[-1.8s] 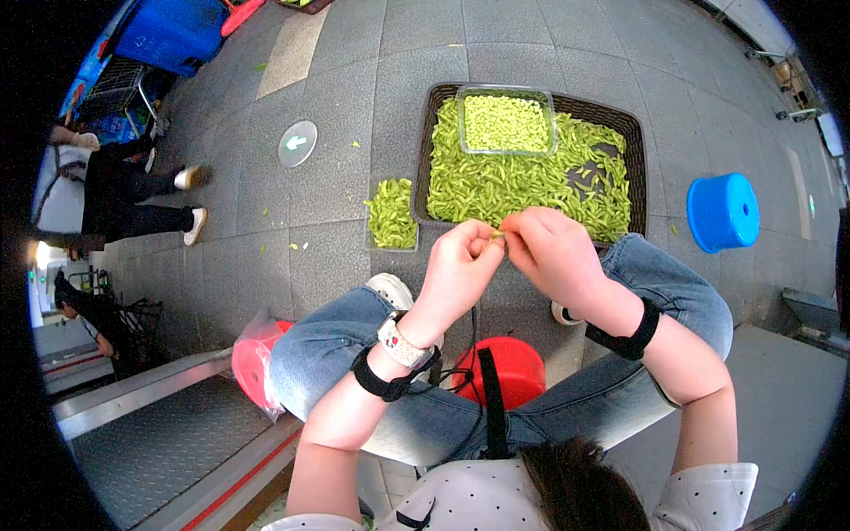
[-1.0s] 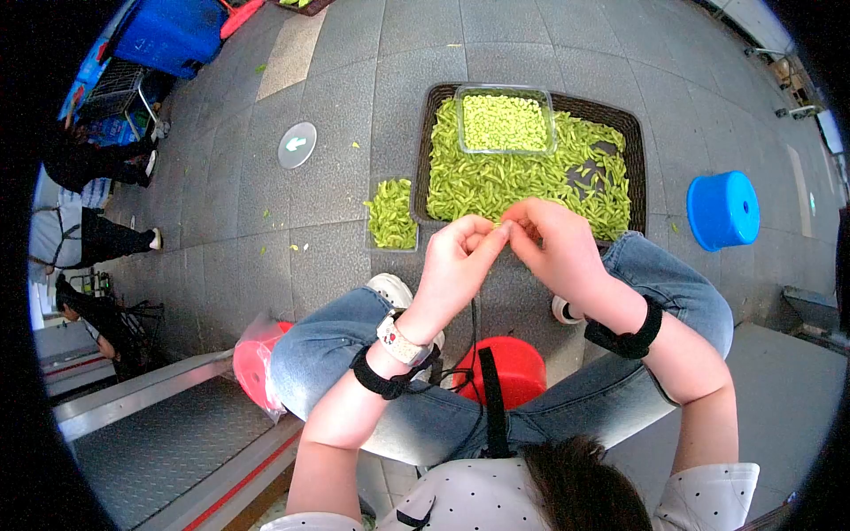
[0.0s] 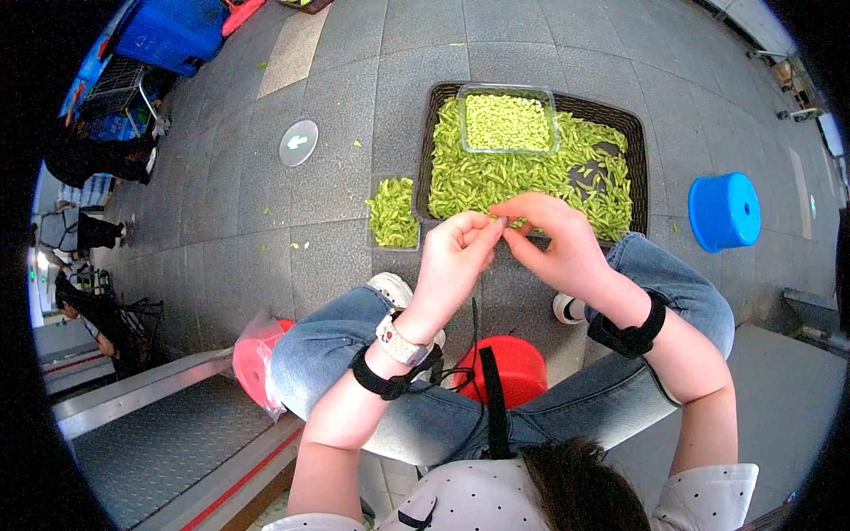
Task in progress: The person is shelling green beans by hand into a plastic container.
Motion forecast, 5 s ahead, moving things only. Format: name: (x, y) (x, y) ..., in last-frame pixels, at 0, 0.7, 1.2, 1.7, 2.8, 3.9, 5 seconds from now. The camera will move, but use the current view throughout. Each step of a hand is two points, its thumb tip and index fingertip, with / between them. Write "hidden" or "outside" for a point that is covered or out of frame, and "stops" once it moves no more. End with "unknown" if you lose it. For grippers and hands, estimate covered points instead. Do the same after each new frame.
green bean pod: (506, 223) (495, 233) (498, 225) (519, 243) hidden hidden hidden
left hand: (502, 226)/(504, 233) (482, 215)/(491, 235) (489, 217)/(502, 237) (511, 235)/(515, 257) (360, 198)/(379, 203) (450, 225)/(443, 178) (477, 230)/(485, 258)
right hand: (513, 229)/(503, 213) (509, 239)/(503, 223) (530, 194)/(530, 183) (551, 147)/(548, 126) (607, 131)/(590, 117) (497, 230)/(490, 201) (494, 251)/(508, 243)

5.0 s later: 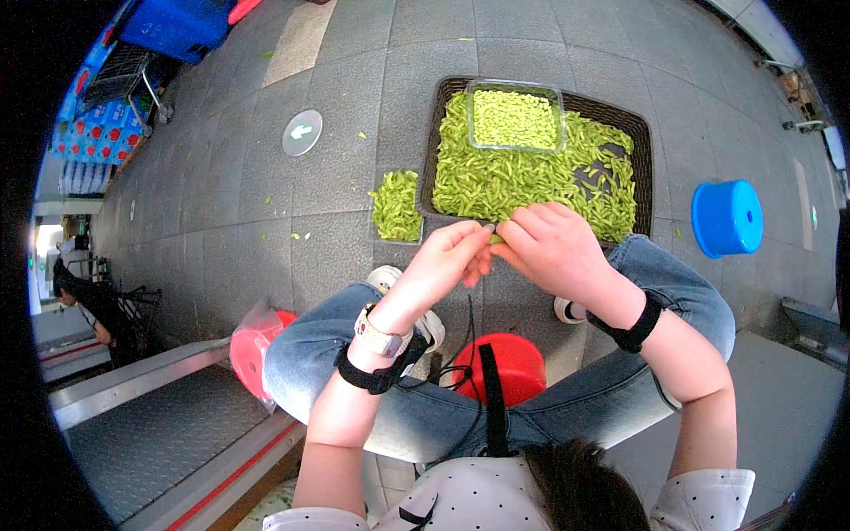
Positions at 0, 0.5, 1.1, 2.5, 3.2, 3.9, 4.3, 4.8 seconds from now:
green bean pod: (495, 239) (497, 236) (496, 221) (499, 220) (490, 226) (491, 225) stops
left hand: (485, 227)/(492, 255) (492, 232)/(500, 255) (489, 223)/(490, 243) (493, 230)/(495, 225) (497, 232)/(504, 228) (493, 229)/(486, 236) (492, 229)/(485, 234) (494, 230)/(495, 227)
right hand: (503, 249)/(517, 241) (505, 245)/(516, 240) (502, 225)/(503, 244) (504, 213)/(512, 249) (506, 213)/(507, 228) (505, 235)/(501, 222) (505, 231)/(500, 219) (514, 210)/(504, 200)

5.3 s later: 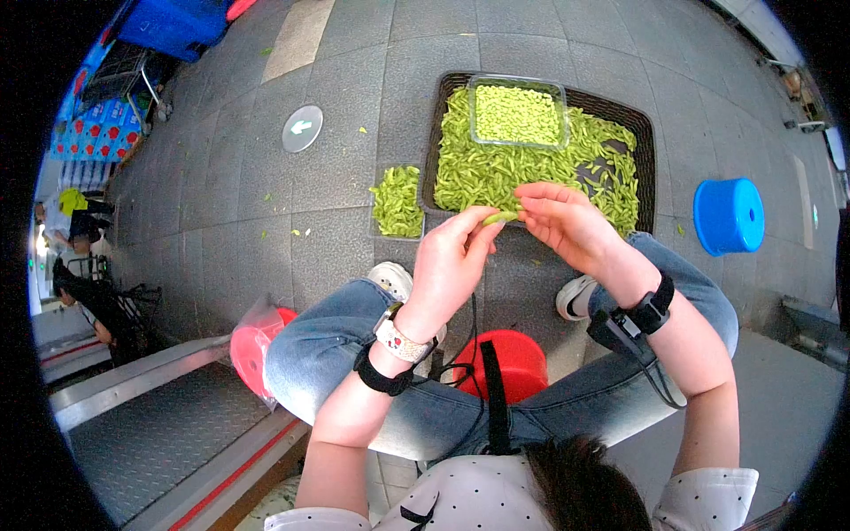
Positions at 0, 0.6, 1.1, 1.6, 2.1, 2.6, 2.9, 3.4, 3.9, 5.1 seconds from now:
green bean pod: (501, 216) (498, 215) (497, 216) (496, 218) (501, 224) (504, 225) (506, 222) (514, 226) (513, 237) (510, 249)
left hand: (495, 227)/(495, 219) (493, 228)/(491, 219) (492, 227)/(490, 218) (491, 227)/(492, 209) (499, 228)/(492, 223) (498, 223)/(496, 233) (495, 213)/(492, 220) (501, 221)/(490, 229) (501, 221)/(498, 243) (509, 221)/(514, 253)
right hand: (530, 201)/(519, 192) (524, 201)/(516, 197) (590, 111)/(572, 94) (515, 208)/(506, 214) (512, 234)/(505, 212) (506, 233)/(498, 210) (506, 229)/(503, 203) (503, 242)/(502, 242) (513, 245)/(512, 242) (507, 259)/(511, 262)

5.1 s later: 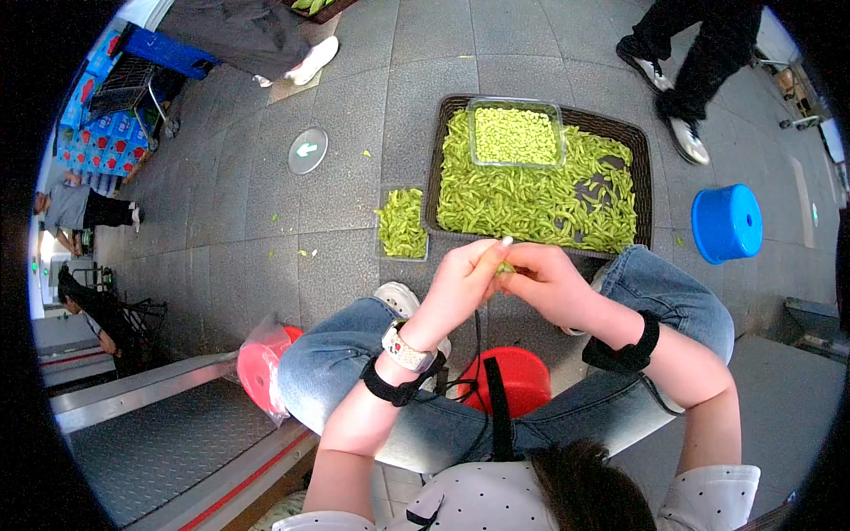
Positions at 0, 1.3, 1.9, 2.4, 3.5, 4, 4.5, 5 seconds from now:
green bean pod: (506, 267) (507, 249) (512, 265) (453, 212) hidden hidden hidden hidden
green bean pod: hidden hidden hidden hidden hidden hidden (493, 249) (520, 267)
left hand: (504, 242)/(510, 271) (492, 236)/(493, 268) (506, 270)/(490, 283) (448, 221)/(459, 231) (399, 187)/(401, 175) (440, 213)/(454, 199) (476, 227)/(494, 263) (508, 239)/(509, 267)
right hand: (503, 276)/(507, 279) (518, 218)/(512, 222) (559, 149)/(566, 128) (549, 224)/(537, 214) (534, 226)/(533, 221) (512, 182)/(515, 187) (498, 253)/(520, 238) (521, 284)/(540, 266)

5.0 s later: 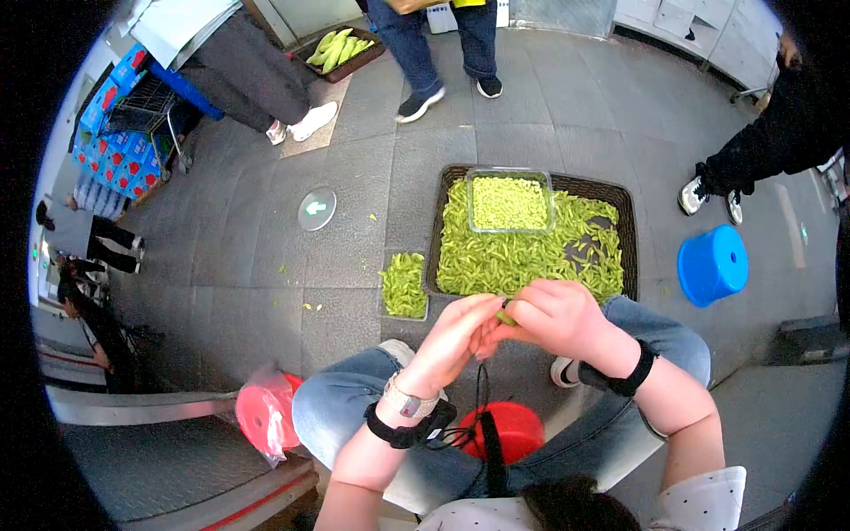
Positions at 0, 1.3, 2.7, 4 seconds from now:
green bean pod: (506, 317) hidden hidden (582, 219)
left hand: (496, 296)/(497, 318) (575, 162)/(586, 190) (566, 231)/(554, 260) (571, 216)/(583, 242)
right hand: (506, 330)/(521, 316) (590, 158)/(580, 178) (568, 228)/(565, 240) (592, 216)/(576, 211)

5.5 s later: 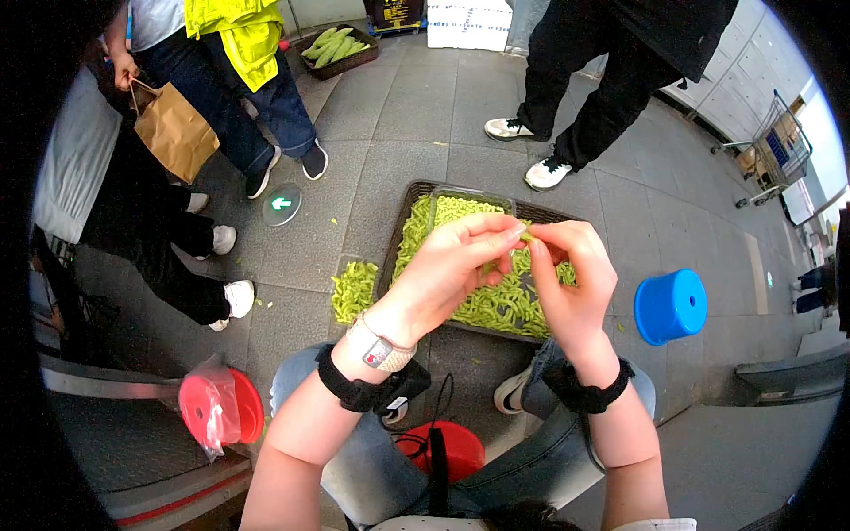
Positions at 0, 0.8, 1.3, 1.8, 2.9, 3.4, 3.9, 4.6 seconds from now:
green bean pod: (527, 236) (527, 238) (528, 231) (528, 223) (538, 225) (524, 220) (523, 229) (490, 224)
left hand: (512, 225)/(522, 230) (518, 232)/(518, 233) (524, 225)/(527, 241) (527, 219)/(527, 228) (528, 216)/(532, 231) (518, 210)/(517, 222) (519, 221)/(517, 230) (493, 211)/(495, 229)
right hand: (535, 243)/(541, 232) (533, 243)/(540, 239) (529, 242)/(540, 237) (531, 227)/(539, 222) (551, 226)/(549, 221) (537, 236)/(543, 223) (528, 234)/(534, 228) (529, 231)/(539, 223)

